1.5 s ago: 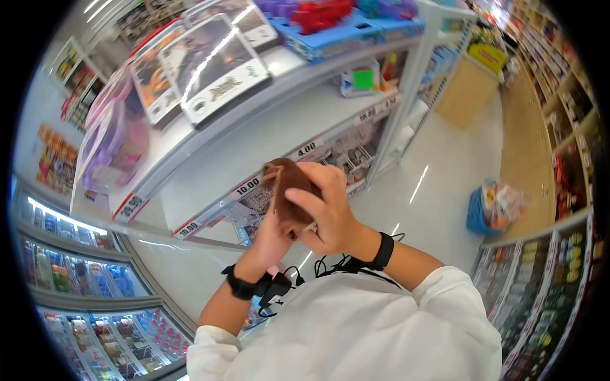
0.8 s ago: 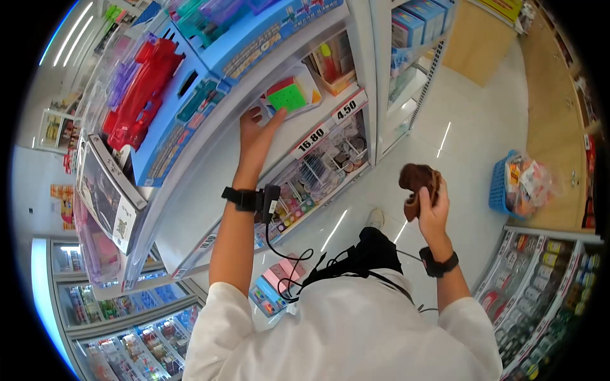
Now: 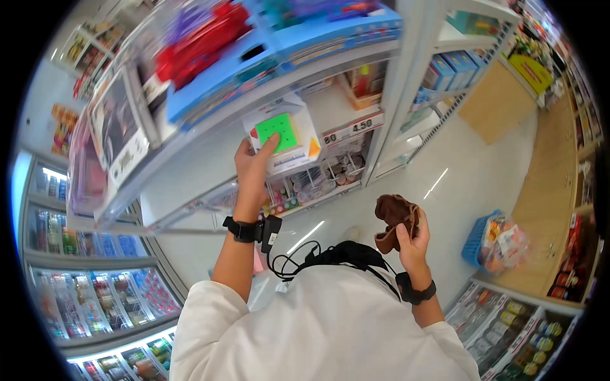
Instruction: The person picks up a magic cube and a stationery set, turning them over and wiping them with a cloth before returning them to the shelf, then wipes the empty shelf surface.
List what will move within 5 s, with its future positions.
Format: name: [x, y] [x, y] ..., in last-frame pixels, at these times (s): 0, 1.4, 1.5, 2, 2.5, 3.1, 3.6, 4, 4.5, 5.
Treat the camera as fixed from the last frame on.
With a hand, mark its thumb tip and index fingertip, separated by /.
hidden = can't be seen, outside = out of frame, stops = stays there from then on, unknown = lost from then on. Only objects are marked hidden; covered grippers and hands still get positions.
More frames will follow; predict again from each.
brown cloth: [396, 219] hidden hidden [311, 295] [313, 304] [317, 327] [328, 321] [330, 299] [360, 274] [390, 246]
packaged magic cube, green front: [281, 134] [324, 271] [325, 272] [263, 266] [262, 264] [267, 273] [271, 272] [275, 269] [302, 257] [275, 266]
left hand: [276, 135]/[269, 132] [285, 316]/[257, 298] [290, 319]/[266, 298] [286, 301]/[267, 260] [268, 287]/[277, 258] [259, 288]/[284, 266] [262, 288]/[287, 266] [281, 300]/[288, 259] [252, 289]/[276, 253] [241, 278]/[270, 251]
right hand: [400, 220]/[406, 201] [330, 272]/[324, 238] [330, 272]/[325, 236] [293, 320]/[304, 268] [291, 313]/[302, 280] [298, 328]/[306, 319] [310, 328]/[319, 311] [305, 335]/[325, 274] [368, 262]/[337, 244] [384, 256]/[396, 216]

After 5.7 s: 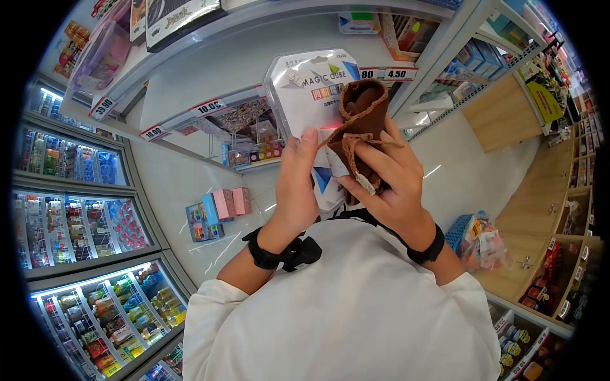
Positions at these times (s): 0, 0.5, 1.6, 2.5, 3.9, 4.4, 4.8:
brown cloth: [360, 133] [343, 164] [325, 159] hidden [419, 149] [416, 147] [416, 153]
packaged magic cube, green front: [315, 119] [304, 116] [279, 145] [355, 196] [102, 41] [108, 41] [111, 39]
left hand: [308, 127]/[334, 114] [277, 119]/[310, 99] [262, 155]/[295, 130] [310, 257]/[312, 193] [115, 37]/[94, 54] [116, 33]/[96, 57] [123, 35]/[97, 57]
right hand: [344, 175]/[350, 140] [340, 207]/[337, 193] [320, 203]/[313, 160] [366, 175]/[349, 153] [458, 131]/[435, 117] [451, 126]/[428, 113] [449, 134]/[426, 122]

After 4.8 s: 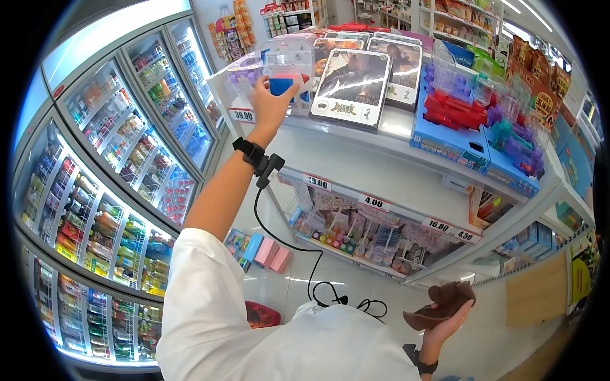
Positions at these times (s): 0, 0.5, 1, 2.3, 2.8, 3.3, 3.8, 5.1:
brown cloth: [441, 305] [438, 310] [457, 329] [445, 280] [454, 298] [469, 284] [470, 284] [450, 303]
packaged magic cube, green front: [287, 75] [274, 82] stops
packaged magic cube, green front: [456, 184] [456, 184] [456, 184] [429, 240] [436, 252] [445, 253] [448, 252] [443, 254]
left hand: [298, 83]/[267, 77] [389, 215]/[390, 213] [458, 173]/[448, 173] [430, 219]/[419, 230] [418, 236]/[424, 241] [424, 243]/[434, 238] [426, 243]/[438, 241] [421, 244]/[432, 240]
right hand: [472, 300]/[461, 285] [462, 309]/[453, 296] [472, 332]/[468, 321] [460, 252]/[451, 242] [469, 258]/[461, 248] [477, 261]/[469, 250] [478, 261]/[470, 253] [478, 260]/[464, 254]

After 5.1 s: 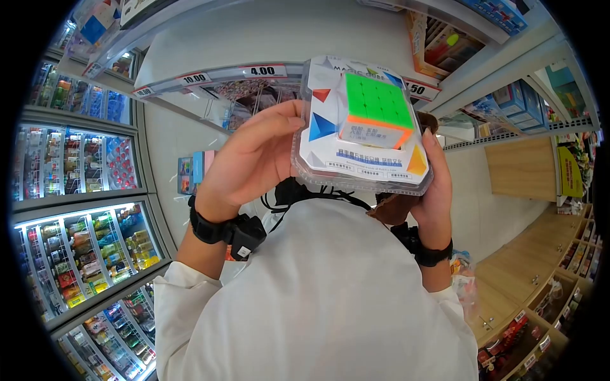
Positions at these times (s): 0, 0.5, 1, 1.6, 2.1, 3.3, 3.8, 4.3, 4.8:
brown cloth: [396, 205] [393, 204] [393, 198] [394, 202] [417, 168] [411, 160] [389, 155] [388, 227] [437, 152]
packaged magic cube, green front: [365, 122] [360, 125] [357, 123] [354, 126] [374, 108] [306, 112] [323, 116] [372, 107] [346, 109]
left hand: [294, 116]/[327, 103] [285, 118]/[322, 107] [281, 114]/[316, 108] [286, 117]/[318, 109] [311, 138]/[299, 91] [272, 155]/[293, 123] [300, 125]/[314, 99] [280, 95]/[327, 80] [296, 85]/[347, 74]
right hand: [434, 129]/[406, 118] [429, 130]/[401, 118] [428, 131]/[399, 119] [423, 137]/[400, 124] [403, 152]/[413, 121] [406, 165]/[419, 131] [351, 194]/[389, 119] [422, 176]/[398, 149] [460, 135]/[453, 113]

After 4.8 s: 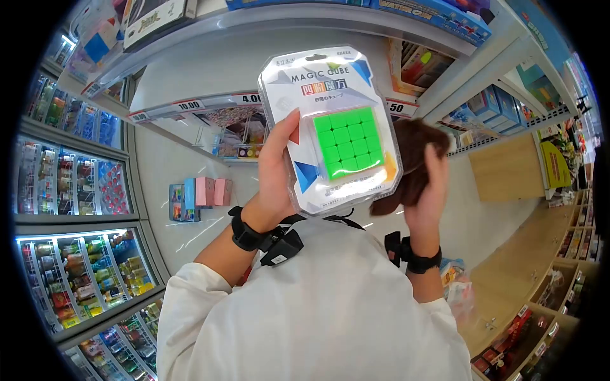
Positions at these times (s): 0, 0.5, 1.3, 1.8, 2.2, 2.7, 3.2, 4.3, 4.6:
brown cloth: [415, 162] [355, 102] [410, 155] [359, 145] [330, 160] [311, 162] [248, 173] [207, 247] [207, 252]
packaged magic cube, green front: [331, 130] [324, 105] [396, 145] [338, 116] [293, 130] [268, 163] [195, 201] [217, 266] [220, 266]
left hand: [288, 112]/[331, 100] [315, 94]/[343, 93] [382, 155]/[378, 124] [336, 140]/[325, 101] [297, 164]/[271, 120] [245, 200]/[219, 147] [170, 202]/[174, 204] [213, 271]/[213, 272] [216, 274]/[214, 276]
right hand: [434, 144]/[427, 126] [333, 133]/[351, 93] [399, 153]/[407, 147] [348, 141]/[360, 121] [314, 162]/[314, 138] [290, 192]/[298, 141] [245, 201]/[237, 169] [204, 247]/[207, 235] [205, 253]/[207, 242]

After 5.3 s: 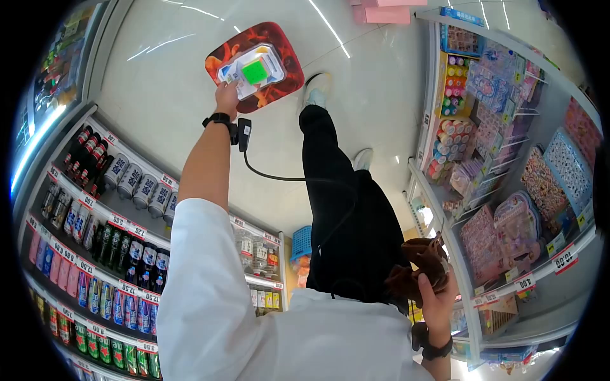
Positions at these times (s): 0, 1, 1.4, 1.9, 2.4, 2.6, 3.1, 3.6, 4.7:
brown cloth: [419, 268] [459, 348] [441, 340] [448, 335] [455, 332] [453, 329] [452, 341] [464, 362] [441, 368]
packaged magic cube, green front: [253, 71] outside hidden hidden hidden hidden hidden hidden hidden
packaged magic cube, yellow front: hidden hidden hidden hidden hidden hidden [512, 296] [480, 346] [455, 356]
left hand: [237, 78]/[232, 75] [512, 350]/[516, 345] [528, 294]/[531, 288] [545, 269]/[546, 263] [546, 264]/[545, 259] [546, 267]/[544, 263] [528, 305]/[524, 301] [476, 355]/[482, 343] [460, 365]/[458, 358]
right hand: [420, 276]/[429, 257] [456, 352]/[465, 343] [442, 342]/[445, 336] [451, 336]/[451, 331] [457, 333]/[457, 328] [455, 331]/[455, 326] [452, 344]/[456, 336] [457, 364]/[467, 363] [441, 368]/[445, 367]

